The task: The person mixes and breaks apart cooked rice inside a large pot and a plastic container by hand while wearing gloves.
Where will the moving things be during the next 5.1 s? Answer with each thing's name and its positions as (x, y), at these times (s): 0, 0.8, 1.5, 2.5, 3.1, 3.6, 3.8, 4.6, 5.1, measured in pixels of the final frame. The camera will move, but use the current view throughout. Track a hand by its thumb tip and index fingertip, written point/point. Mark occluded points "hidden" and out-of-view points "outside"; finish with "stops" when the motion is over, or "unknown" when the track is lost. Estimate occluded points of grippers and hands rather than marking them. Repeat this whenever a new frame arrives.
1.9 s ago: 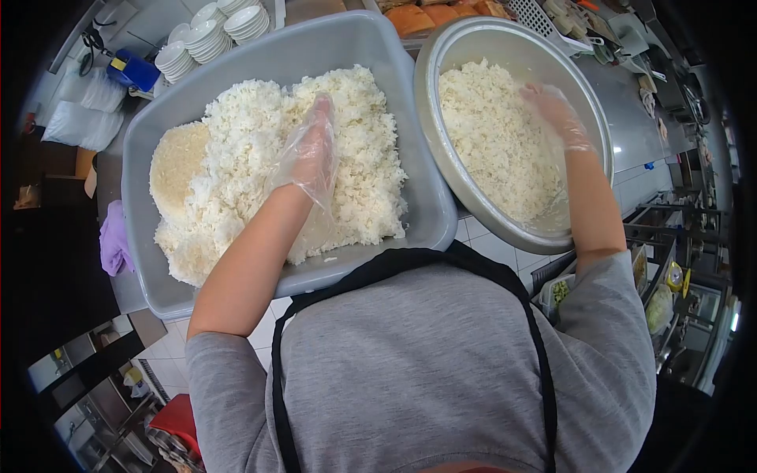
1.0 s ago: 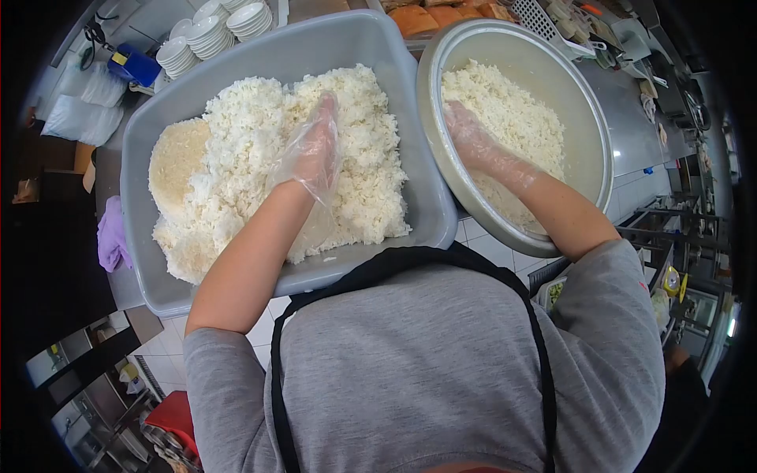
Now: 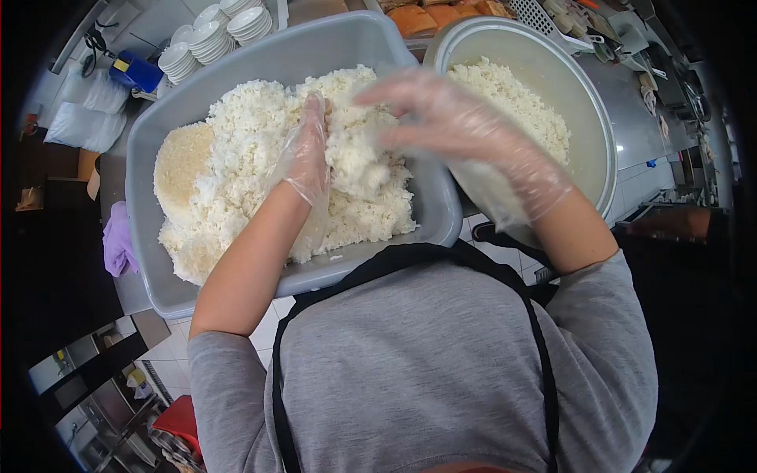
handful of cooked rice: (360, 154) (357, 178) (357, 178) (357, 178) (357, 178) (357, 178) (357, 178) hidden hidden
handful of cooked rice: hidden hidden hidden (380, 108) (354, 123) (354, 123) (354, 123) hidden hidden
handful of cooked rice: hidden hidden hidden hidden hidden hidden hidden (344, 98) (356, 114)
left hand: (314, 93)/(345, 105) (323, 90)/(363, 98) (324, 90)/(361, 98) (298, 88)/(329, 95) (304, 85)/(341, 89) unknown
right hand: (381, 134)/(369, 101) (457, 137)/(449, 113) (456, 157)/(444, 137) (384, 113)/(375, 60) (467, 84)/(470, 76) (452, 129)/(442, 123) (459, 127)/(442, 123) (333, 93)/(333, 71) (533, 63)/(529, 78)

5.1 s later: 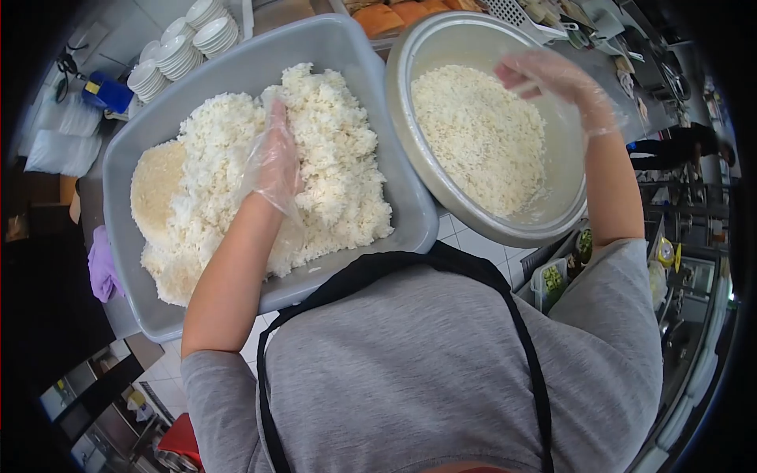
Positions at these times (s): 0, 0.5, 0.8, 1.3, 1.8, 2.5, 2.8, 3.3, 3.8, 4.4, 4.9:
right hand: (505, 56)/(501, 71) (509, 120)/(517, 106) (498, 156)/(497, 152) (474, 110)/(471, 110) (498, 112)/(502, 116) (487, 159)/(495, 168) (515, 137)/(522, 148) (508, 124)/(513, 129) (495, 154)/(499, 157) (474, 153)/(478, 162) (442, 146)/(454, 157)

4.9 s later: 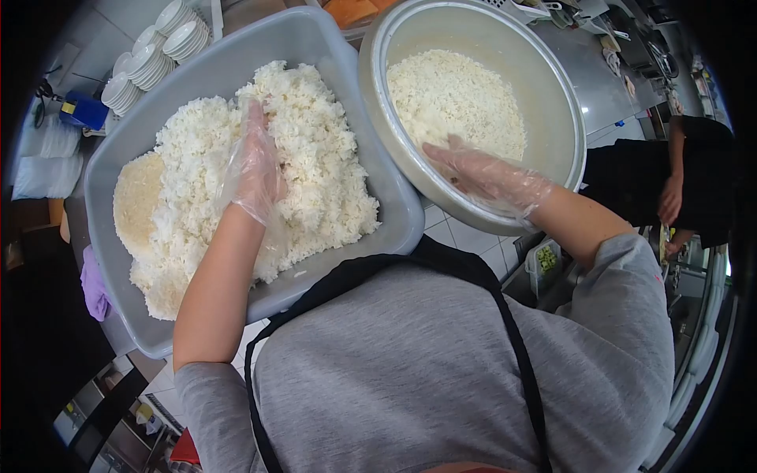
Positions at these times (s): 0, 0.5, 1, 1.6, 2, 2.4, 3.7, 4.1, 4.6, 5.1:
handful of cooked rice: hidden (420, 121) (428, 61) (320, 124) (320, 124) (320, 124) hidden hidden hidden hidden
handful of cooked rice: hidden hidden hidden hidden hidden hidden (364, 111) (311, 197) hidden hidden
left hand: (255, 97)/(293, 101) (253, 94)/(291, 98) (240, 99)/(277, 90) (233, 99)/(280, 93) (239, 99)/(281, 94) (239, 95)/(281, 92) (240, 98)/(281, 93) (242, 100)/(280, 92) (357, 157)/(312, 111) (280, 97)/(247, 98)
right hand: (425, 135)/(439, 144) (394, 112)/(399, 102) (431, 23)/(418, 30) (418, 29)/(408, 57) (396, 74)/(393, 68) (465, 117)/(468, 109) (354, 89)/(334, 70) (430, 35)/(420, 36) (465, 87)/(468, 73) (419, 105)/(431, 83)

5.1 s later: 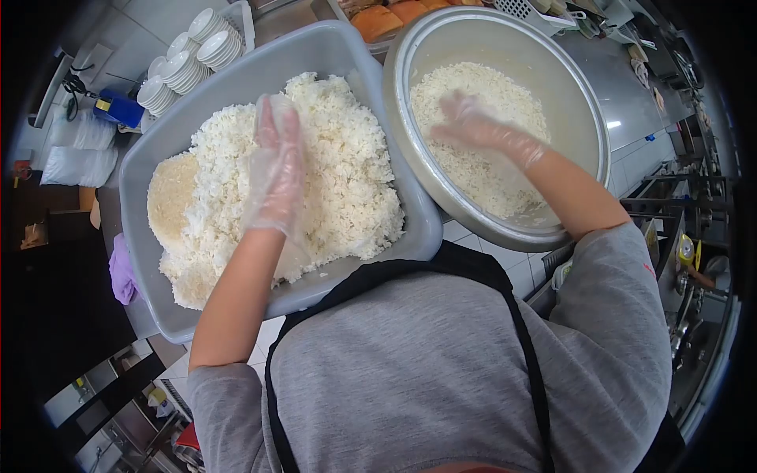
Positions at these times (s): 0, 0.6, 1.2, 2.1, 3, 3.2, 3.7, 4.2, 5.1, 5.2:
left hand: (307, 110)/(278, 108) (317, 126)/(291, 119) (314, 125)/(293, 123) (315, 123)/(290, 123) (315, 123)/(294, 127) (315, 124)/(293, 124) (314, 125)/(294, 124) (313, 124)/(294, 122) (315, 124)/(291, 127) (313, 125)/(291, 128)
right hand: (445, 119)/(457, 96) (432, 103)/(430, 87) (466, 147)/(445, 124) (482, 108)/(481, 87) (471, 100)/(452, 79) (473, 103)/(450, 82) (466, 103)/(459, 91) (444, 138)/(436, 116) (415, 129)/(408, 115) (416, 141)/(410, 136)

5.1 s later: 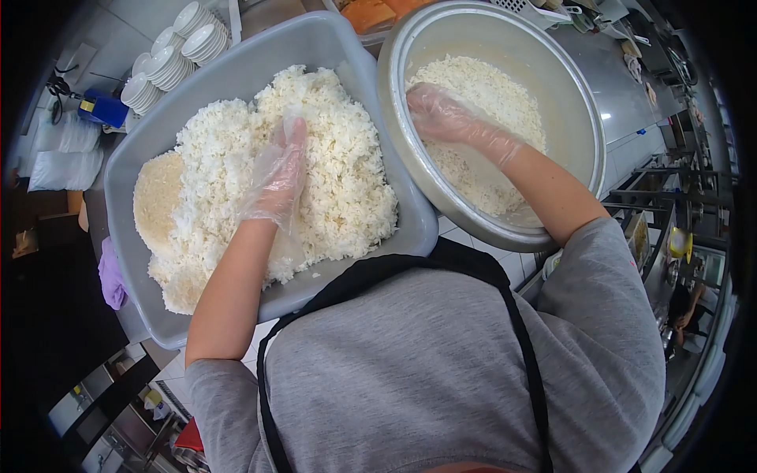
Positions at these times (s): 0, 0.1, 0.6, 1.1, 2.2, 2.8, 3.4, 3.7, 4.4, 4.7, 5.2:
handful of cooked rice: hidden hidden hidden hidden (332, 142) (338, 162) stops
left hand: (305, 119)/(279, 122) (303, 120)/(279, 123) (303, 120)/(282, 122) (303, 118)/(284, 121) (258, 118)/(286, 108) (264, 112)/(294, 108) unknown
right hand: (407, 123)/(400, 109) (409, 135)/(403, 130) (449, 191)/(447, 169) (420, 151)/(402, 152) (341, 188)/(303, 153) (506, 120)/(510, 121) (497, 122)/(493, 102) (498, 124)/(493, 111) (514, 124)/(512, 112) (510, 123)/(510, 116) (518, 145)/(508, 113)

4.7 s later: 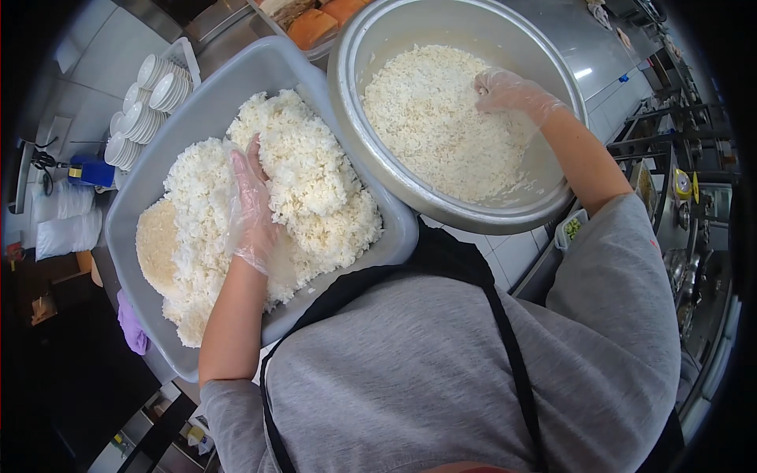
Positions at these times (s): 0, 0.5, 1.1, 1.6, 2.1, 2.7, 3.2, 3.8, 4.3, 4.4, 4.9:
right hand: (480, 99)/(480, 92) (494, 120)/(477, 90) (499, 129)/(479, 95) (471, 100)/(460, 89) (427, 119)/(415, 119) (396, 135)/(379, 123) (389, 116)/(375, 98) (380, 117)/(373, 98) (379, 148)/(368, 139) (397, 170)/(388, 163) (424, 200)/(419, 201)

